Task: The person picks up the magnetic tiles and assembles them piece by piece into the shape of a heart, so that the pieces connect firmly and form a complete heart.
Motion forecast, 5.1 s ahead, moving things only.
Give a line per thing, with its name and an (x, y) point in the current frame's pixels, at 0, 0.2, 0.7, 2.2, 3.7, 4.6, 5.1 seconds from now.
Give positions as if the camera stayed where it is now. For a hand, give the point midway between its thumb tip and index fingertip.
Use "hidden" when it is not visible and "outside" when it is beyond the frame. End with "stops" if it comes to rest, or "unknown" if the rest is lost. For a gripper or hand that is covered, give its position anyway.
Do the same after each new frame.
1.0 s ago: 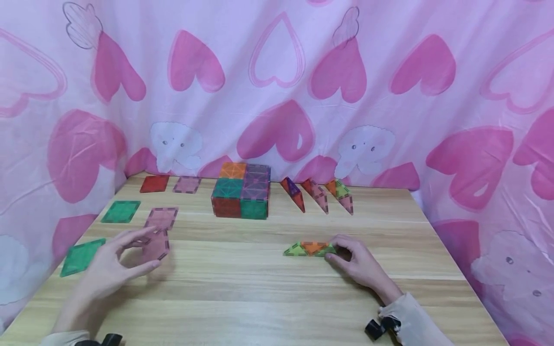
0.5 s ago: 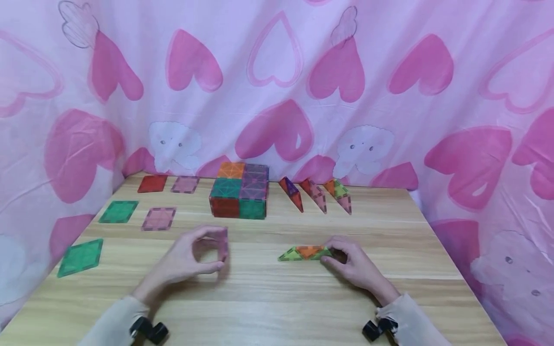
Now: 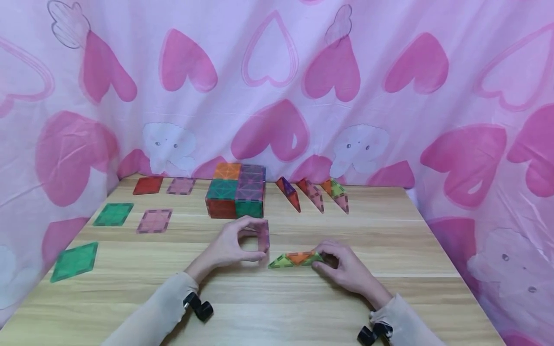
pink square magnetic tile: (263, 241) (267, 244) (272, 245) stops
orange, lime and pink trapezoid of magnetic tiles: (337, 193) (337, 193) (337, 193) (348, 197) (297, 235) stops
left hand: (266, 240) (270, 243) (276, 246) (276, 246) (276, 246) (276, 246) (220, 213)
right hand: (312, 266) (311, 266) (321, 252) (366, 207) (314, 236) (311, 234) (318, 236)

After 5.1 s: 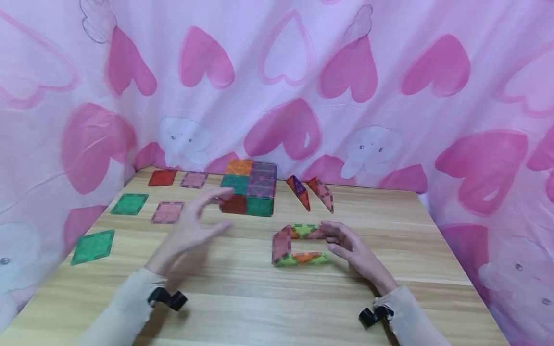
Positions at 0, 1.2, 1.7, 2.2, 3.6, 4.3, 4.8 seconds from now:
green square magnetic tile: (94, 246) (116, 248) (123, 250) (139, 249) (307, 238) stops
left hand: (231, 208) (126, 247) (129, 248) (142, 249) (313, 240) (310, 239) (281, 199)

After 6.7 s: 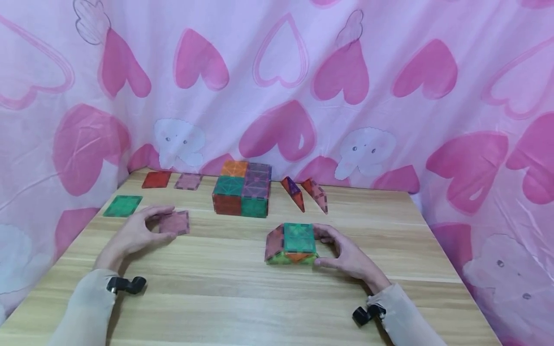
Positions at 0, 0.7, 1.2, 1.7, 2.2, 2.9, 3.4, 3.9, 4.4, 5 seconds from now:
pink square magnetic tile: (274, 242) (274, 242) (274, 242) hidden hidden (272, 240) (272, 242) (271, 242) (272, 243) (263, 244)
green square magnetic tile: (299, 238) (299, 238) (299, 238) (299, 238) (299, 238) (295, 237) (298, 245) (297, 255) (297, 253) (289, 254)
pink square magnetic tile: (174, 223) (209, 210) (292, 222) (320, 240) (317, 242) (316, 244) (317, 242) hidden hidden hidden
orange, lime and pink trapezoid of magnetic tiles: hidden hidden hidden hidden hidden hidden (295, 224) (297, 234) (297, 233) (288, 233)
left hand: (173, 222) (209, 211) (293, 222) (324, 236) (296, 238) (276, 244) (279, 238) (278, 236) (222, 185) (219, 190)

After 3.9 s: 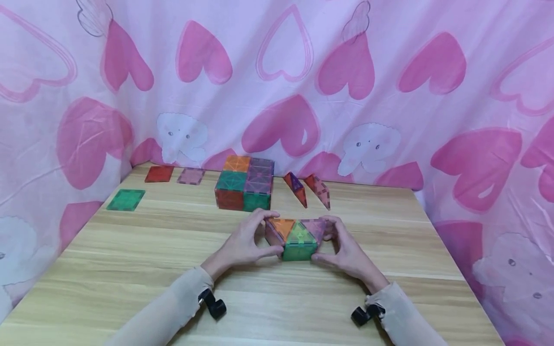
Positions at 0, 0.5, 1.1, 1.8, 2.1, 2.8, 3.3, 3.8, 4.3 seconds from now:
pink square magnetic tile: (274, 238) (275, 239) (265, 240) (224, 221) (218, 214) stops
green square magnetic tile: (299, 252) (300, 250) (291, 251) (245, 234) (236, 224) stops
orange, lime and pink trapezoid of magnetic tiles: (299, 231) (300, 230) (290, 230) (247, 215) (240, 204) stops
left hand: (281, 232) (225, 181) (221, 185) stops
right hand: (317, 239) (319, 239) (310, 240) (267, 224) (259, 217) (281, 207) (300, 189) (299, 187) (302, 193)

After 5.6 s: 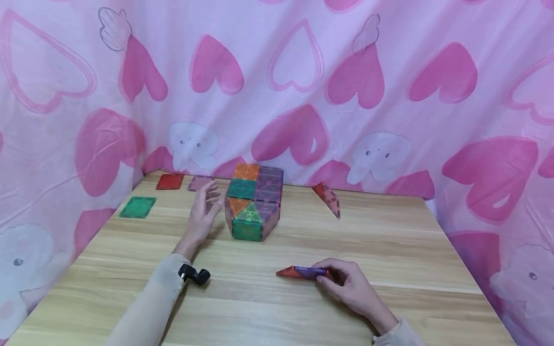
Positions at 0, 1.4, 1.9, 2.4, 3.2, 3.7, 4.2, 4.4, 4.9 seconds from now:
green square magnetic tile: (138, 207) (150, 213) (153, 205) (164, 193) (284, 244) (292, 260) stops
red and purple trapezoid of magnetic tiles: (305, 273) (305, 277) (306, 276) (306, 277) (314, 276) (318, 279) stops
left hand: (217, 191) (151, 215) (150, 200) (159, 188) (287, 247) (299, 261) stops
right hand: (316, 278) (316, 281) (316, 281) (316, 281) (323, 280) (326, 284) (338, 261) (353, 242) (354, 210)

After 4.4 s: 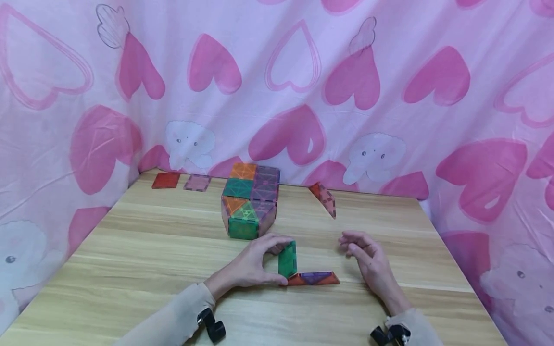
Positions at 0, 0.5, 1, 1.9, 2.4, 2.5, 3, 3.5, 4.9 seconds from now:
red and pink trapezoid of magnetic tiles: (324, 198) (324, 198) (323, 197) (324, 210) (321, 244) (319, 247) stops
right hand: (348, 241) (350, 210) (335, 202) (341, 215) (334, 244) (333, 248) (330, 252) (326, 251) (336, 258)

